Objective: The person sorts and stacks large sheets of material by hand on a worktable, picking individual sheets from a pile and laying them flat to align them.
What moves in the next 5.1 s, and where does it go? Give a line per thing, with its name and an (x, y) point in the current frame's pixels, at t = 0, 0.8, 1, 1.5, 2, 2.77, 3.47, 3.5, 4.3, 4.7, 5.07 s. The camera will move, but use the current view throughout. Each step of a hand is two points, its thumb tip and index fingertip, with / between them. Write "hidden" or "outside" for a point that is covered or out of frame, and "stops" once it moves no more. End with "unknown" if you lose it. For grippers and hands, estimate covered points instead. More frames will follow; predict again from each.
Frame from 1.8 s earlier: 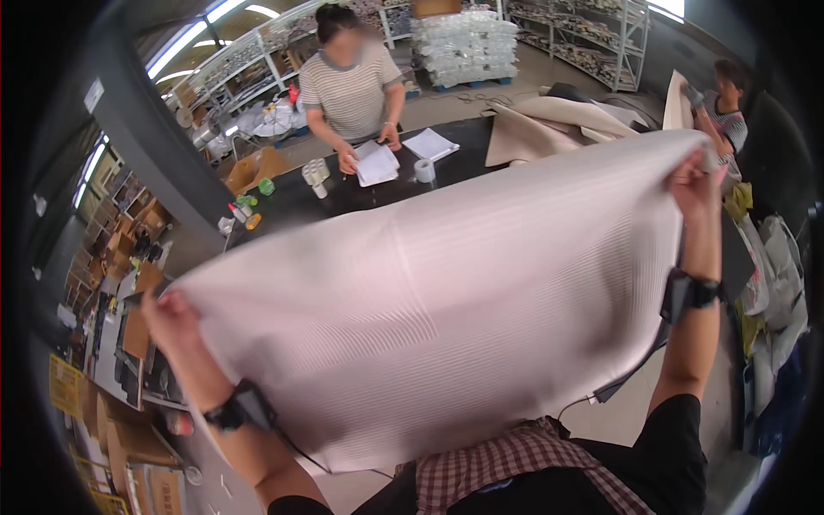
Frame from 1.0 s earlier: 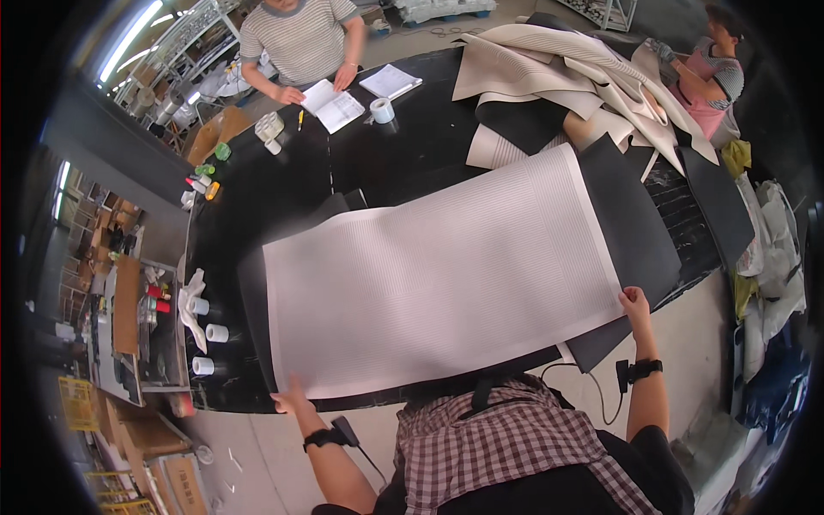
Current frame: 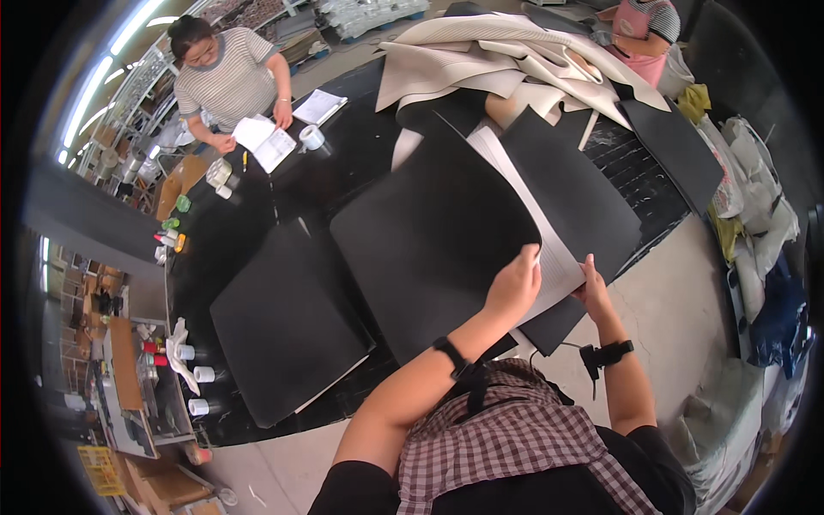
beige striped mat with black backing: (438, 238) (448, 258) (451, 258) (384, 290) (372, 323) (369, 335) (360, 358) (366, 349) (356, 349) (277, 316) (302, 326)
left hand: (533, 264)/(532, 248) (399, 325)/(382, 319) (409, 323)/(401, 320) (278, 311)/(272, 284) (269, 356)/(242, 342) (284, 415)/(277, 402) (336, 427)/(337, 413) (335, 426)/(337, 412) (308, 409)/(296, 398) (224, 381)/(220, 379) (254, 384)/(245, 378)
right hand: (589, 253)/(568, 262) (549, 247)/(561, 256) (555, 264)/(566, 259) (495, 324)/(495, 310) (531, 316)/(530, 311) (572, 127)/(560, 119) (421, 310)/(398, 301) (406, 353)/(370, 353) (409, 281)/(414, 283) (329, 263)/(333, 265) (489, 268)/(488, 262)

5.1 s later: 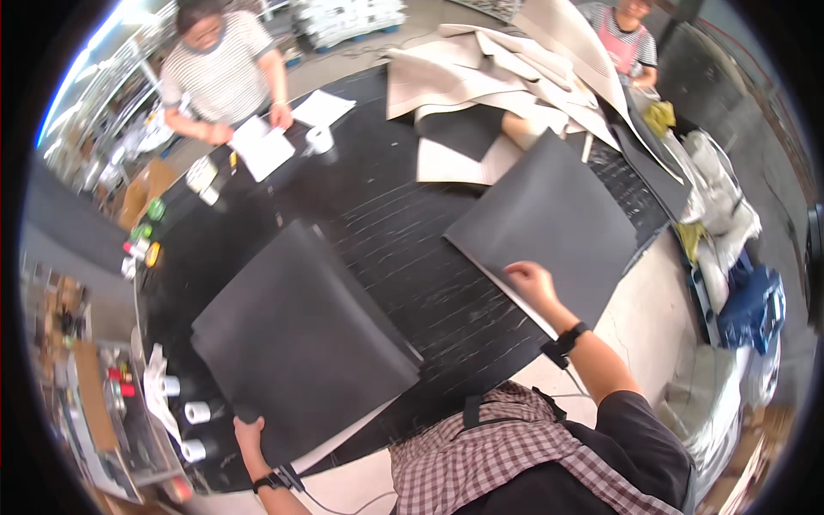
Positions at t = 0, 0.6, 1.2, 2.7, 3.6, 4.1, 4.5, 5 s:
folded beige striped mat with black backing: (547, 229) (553, 235) (569, 237) (294, 345) (275, 359) (261, 361) (297, 363) (284, 353)
left hand: (259, 415)/(245, 408) (507, 304)/(506, 310) (522, 265)/(503, 251) (270, 415)/(235, 398) (281, 414)/(300, 382) (295, 398)/(306, 383) (311, 371)/(270, 368) (325, 331)/(301, 321)
right hand: (518, 275)/(515, 270) (605, 211)/(614, 204) (622, 207)/(614, 208) (372, 336)/(398, 334) (350, 379)/(317, 379) (335, 376)/(294, 362) (364, 311)/(364, 299) (394, 343)/(390, 332)

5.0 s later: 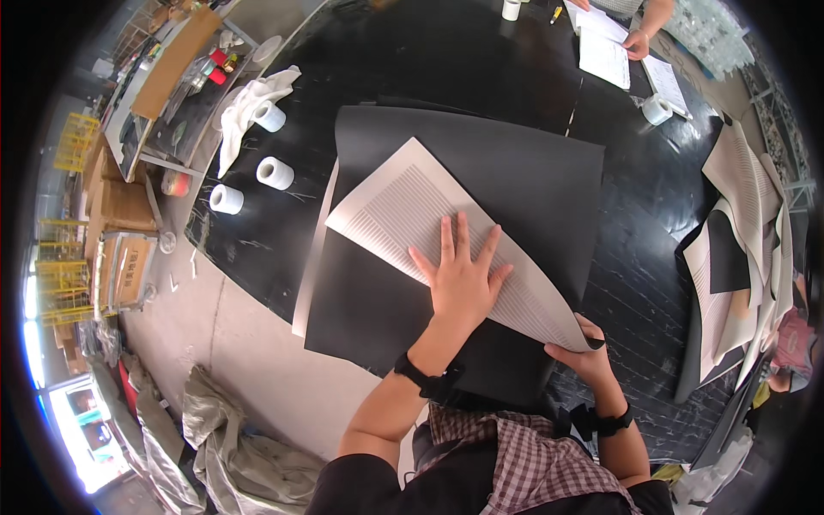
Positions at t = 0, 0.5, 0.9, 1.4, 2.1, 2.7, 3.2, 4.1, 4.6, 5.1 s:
folded beige striped mat with black backing: (457, 245) (449, 251) (426, 275) (438, 260) (443, 239) (435, 270) (457, 249) (442, 227) (438, 224) (436, 223)
left hand: (506, 262)/(495, 224) (384, 272)/(348, 247) (345, 328)/(324, 300) (478, 217)/(472, 185) (431, 273)/(434, 258) (449, 346)/(458, 334) (359, 340)/(347, 322) (330, 245)/(310, 228) stops
right hand: (547, 345)/(553, 331) (590, 291)/(582, 283) (614, 233)/(631, 201) (509, 243)/(504, 234) (511, 245)/(499, 245) (549, 188)/(541, 187) (591, 137)/(582, 129) (631, 174)/(621, 168) stops

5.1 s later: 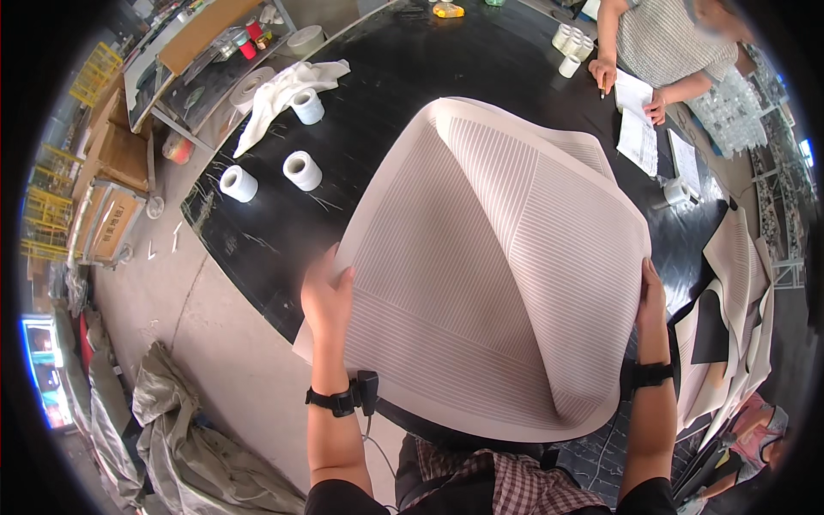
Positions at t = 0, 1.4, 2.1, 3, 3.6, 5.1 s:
folded beige striped mat with black backing: (479, 270) (511, 340) (519, 316) (565, 336) stops
beige mat with oval lines and orange circle: hidden hidden hidden (743, 340) (743, 340) (698, 374)
left hand: (346, 267)/(333, 244) (292, 340)/(330, 325) (316, 317)/(311, 299) (472, 357)/(480, 340) (665, 397)/(653, 398) (672, 399)/(664, 408)
right hand: (645, 256)/(637, 248) (507, 390)/(517, 329) (571, 293)/(567, 308) (663, 407)/(672, 415) (688, 406)/(683, 407) (689, 470)/(692, 465)

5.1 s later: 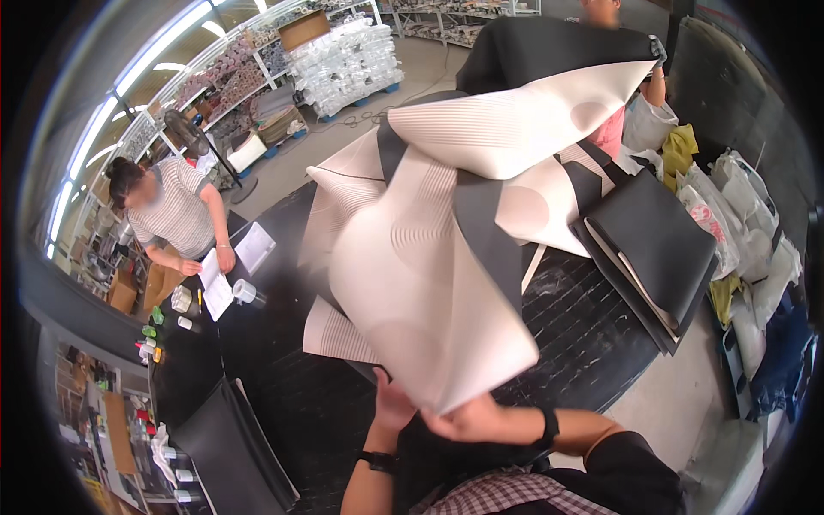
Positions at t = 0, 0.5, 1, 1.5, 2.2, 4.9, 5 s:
beige mat with oval lines and orange circle: (425, 283) (428, 344) (350, 418) (305, 473) (532, 357) (427, 372) (425, 372)
left hand: (377, 367)/(414, 362) (342, 420)/(344, 406) (258, 506)/(259, 488) outside (553, 434)/(565, 411) (332, 473)/(330, 461) (335, 475)/(332, 464)
right hand: (431, 402)/(429, 391) outside (474, 352)/(487, 325) (378, 439)/(381, 417) (710, 231)/(708, 221) (496, 415)/(501, 395) (493, 412)/(498, 392)

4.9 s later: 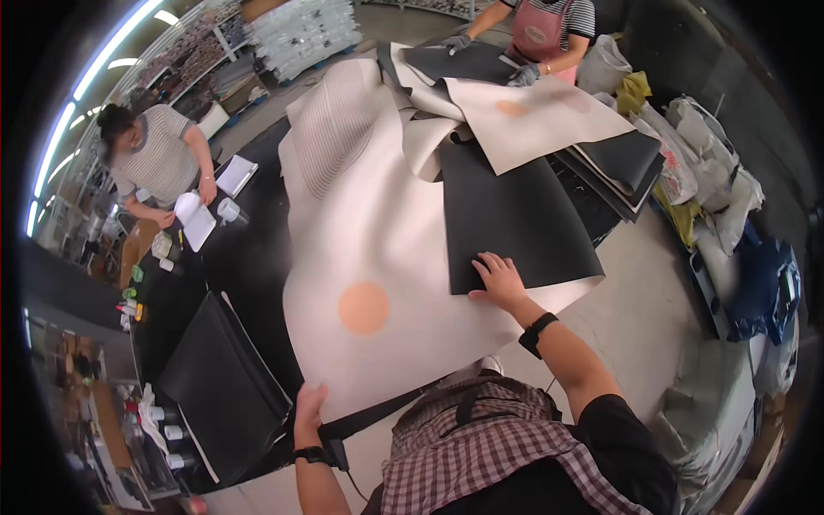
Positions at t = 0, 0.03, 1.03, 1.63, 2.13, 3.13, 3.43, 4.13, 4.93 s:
beige mat with oval lines and orange circle: (406, 264) (403, 265) (415, 251) (426, 247) (409, 254) (443, 258) (423, 259) (417, 261) (381, 271)
left hand: (323, 381)/(319, 372) (326, 384)/(322, 375) (472, 298)/(464, 303) (493, 318)/(486, 324) (475, 319)/(469, 320) (519, 314)/(506, 280) (463, 339)/(451, 315) (354, 397)/(339, 393) (339, 398)/(352, 392)
right hand: (479, 283)/(480, 261) (475, 281)/(477, 259) (566, 275)/(577, 232) (608, 297)/(592, 274) (612, 292)/(597, 272) (638, 235)/(630, 233) (608, 238)/(605, 232) (616, 235)/(617, 244) (346, 360)/(351, 307)

